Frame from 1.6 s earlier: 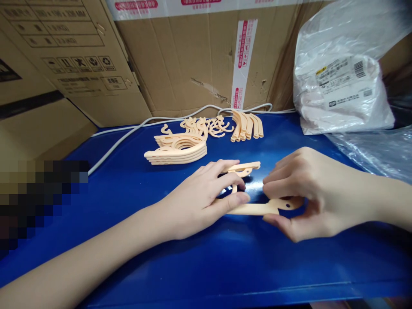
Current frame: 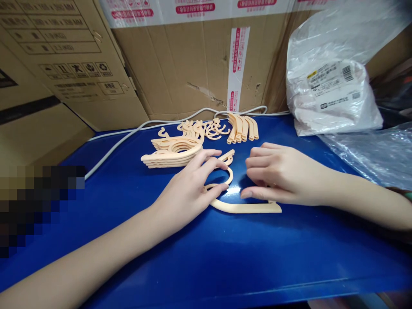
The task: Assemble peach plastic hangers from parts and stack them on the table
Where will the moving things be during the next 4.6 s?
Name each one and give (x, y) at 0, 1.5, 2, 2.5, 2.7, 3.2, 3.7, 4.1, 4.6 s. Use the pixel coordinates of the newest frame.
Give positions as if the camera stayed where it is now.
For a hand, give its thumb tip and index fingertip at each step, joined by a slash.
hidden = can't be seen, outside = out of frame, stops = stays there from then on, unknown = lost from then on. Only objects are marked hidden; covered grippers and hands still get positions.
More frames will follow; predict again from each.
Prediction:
peach folding plastic hanger: (227, 189) (225, 183) (224, 194) (222, 193) (222, 191) (234, 191) (246, 193) (245, 193) (232, 165)
left hand: (227, 184)/(229, 174) (218, 172)/(226, 173) (212, 172)/(227, 172) (208, 177)/(226, 172) (209, 174)/(223, 175) (214, 180)/(228, 180) (229, 203)/(238, 171) (238, 214)/(234, 179) (233, 187)/(216, 162)
right hand: (243, 195)/(262, 190) (246, 208)/(242, 208) (246, 198)/(243, 202) (239, 186)/(239, 186) (239, 180)/(240, 181) (242, 169)/(243, 170) (241, 171)/(236, 173) (240, 165)/(237, 166) (245, 145)/(250, 165)

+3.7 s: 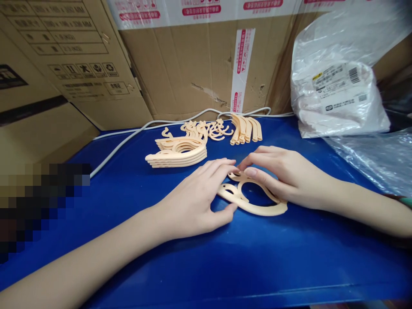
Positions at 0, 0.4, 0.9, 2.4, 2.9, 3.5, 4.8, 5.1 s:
peach folding plastic hanger: (250, 194) (250, 195) (236, 166) (179, 143) stops
left hand: (233, 204)/(242, 172) (242, 215)/(238, 180) (237, 188)/(220, 162) (178, 157)/(180, 123) (179, 156)/(179, 123) (176, 158)/(176, 125) stops
right hand: (246, 171)/(240, 174) (245, 166)/(241, 166) (250, 146)/(254, 166) (241, 174)/(235, 169) stops

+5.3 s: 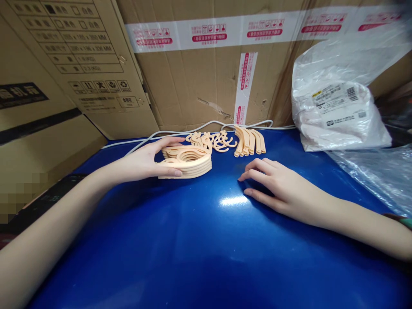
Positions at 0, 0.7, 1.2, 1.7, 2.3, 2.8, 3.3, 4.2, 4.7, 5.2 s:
curved peach hanger arm: (258, 140) (258, 140) (258, 140) (258, 140) (258, 140) (262, 144) (268, 150) (250, 176) (242, 199) (241, 198)
curved peach hanger arm: (262, 139) (262, 139) (262, 139) (262, 139) (262, 139) (265, 143) (272, 148) (254, 171) (245, 192) (240, 187)
left hand: (184, 172)/(185, 141) (184, 172)/(185, 140) (187, 173)/(184, 132) (228, 217)/(238, 196) (227, 216)/(237, 197) (226, 216)/(236, 197) (227, 215)/(236, 196) (229, 209)/(241, 181) (226, 206)/(226, 193) (226, 202)/(224, 192)
right hand: (246, 190)/(239, 183) (246, 190)/(240, 183) (247, 191)/(240, 183) (253, 170)/(251, 169) (260, 161)/(257, 145) (266, 153)/(263, 144) (267, 155)/(270, 160) (267, 190)/(267, 183) (259, 206)/(256, 202) (252, 201)/(243, 192)

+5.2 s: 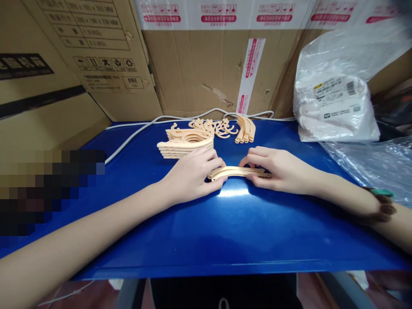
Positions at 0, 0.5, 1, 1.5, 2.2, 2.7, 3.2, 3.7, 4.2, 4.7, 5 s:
curved peach hanger arm: (239, 174) (238, 176) (237, 176) (237, 176) (241, 175) (248, 174) (254, 177) (256, 178) (242, 169) (211, 174) (210, 169)
peach plastic hanger hook: hidden hidden (222, 129) (224, 127) (252, 139) (254, 140) (255, 146) (256, 146) (257, 143) (254, 148) (253, 150)
left hand: (226, 177)/(224, 170) (224, 178)/(221, 169) (224, 179)/(220, 170) (223, 179)/(221, 171) (225, 177)/(218, 174) (233, 175)/(228, 176) (239, 178)/(233, 178) (238, 178)/(232, 177) (239, 145)/(238, 150) (235, 139)/(230, 169) (243, 159)/(222, 187)
right hand: (249, 178)/(241, 172) (233, 133)/(231, 123) (226, 133)/(224, 132) (225, 123)/(221, 126) (253, 151)/(245, 135) (260, 148)/(249, 137) (258, 144)/(249, 148) (257, 140)/(252, 148) (258, 139)/(254, 146) (254, 142)/(250, 150) (254, 144)/(249, 152)

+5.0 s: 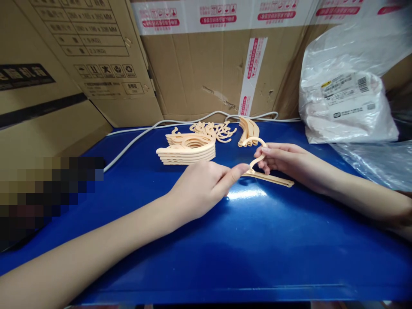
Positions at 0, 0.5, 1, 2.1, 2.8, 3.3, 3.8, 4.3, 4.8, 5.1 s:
curved peach hanger arm: (212, 178) (211, 170) (216, 172) (215, 168) (219, 169) (222, 170) (223, 168) (222, 169) stops
peach plastic hanger hook: (259, 154) (258, 153) (260, 150) (261, 146) (261, 145) (260, 148) (261, 153) stops
left hand: (248, 166)/(225, 197) (231, 169)/(230, 169) (239, 172)/(236, 169) (239, 172)/(239, 162) (241, 172)/(249, 154) (240, 176)/(259, 155) (237, 176)/(258, 162) (239, 177)/(253, 165) (233, 179)/(252, 165) (230, 181)/(251, 166)
right hand: (260, 149)/(254, 157) (260, 149)/(253, 156) (260, 151)/(256, 153) (262, 151)/(254, 135) (262, 150)/(254, 132) (259, 154)/(247, 144) (259, 157)/(246, 146) (258, 157)/(248, 147) (258, 157)/(249, 149) (256, 158)/(250, 151)

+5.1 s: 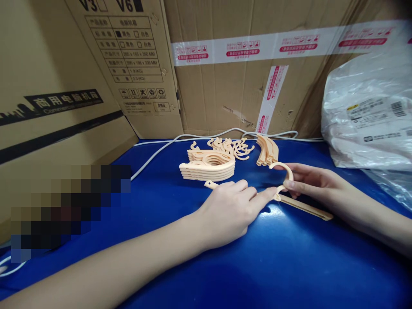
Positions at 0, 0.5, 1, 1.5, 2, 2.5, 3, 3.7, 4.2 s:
curved peach hanger arm: (241, 192) (238, 195) (229, 203) (232, 208) (229, 211) (232, 217) (234, 217) stops
curved peach hanger arm: (295, 203) (295, 203) (291, 199) (288, 198) (292, 206) (298, 207) (298, 212) (301, 216) (301, 217)
peach plastic hanger hook: (288, 178) (286, 177) (276, 181) (263, 175) (261, 177) (265, 183) (268, 183) (271, 184) (270, 181)
left hand: (253, 204)/(275, 189) (260, 207)/(270, 186) (260, 202)/(257, 204) (264, 194)/(256, 199) (264, 195)/(266, 199) (267, 195)/(270, 206) (269, 197)/(274, 201) (278, 204)/(273, 206) (274, 204)/(271, 206)
right hand: (283, 183)/(274, 173) (282, 186)/(273, 172) (274, 198)/(267, 180) (281, 195)/(277, 203) (277, 207)/(273, 208) (278, 207)/(278, 215) (279, 211)/(277, 214) (283, 219)/(269, 210) (279, 218)/(267, 212)

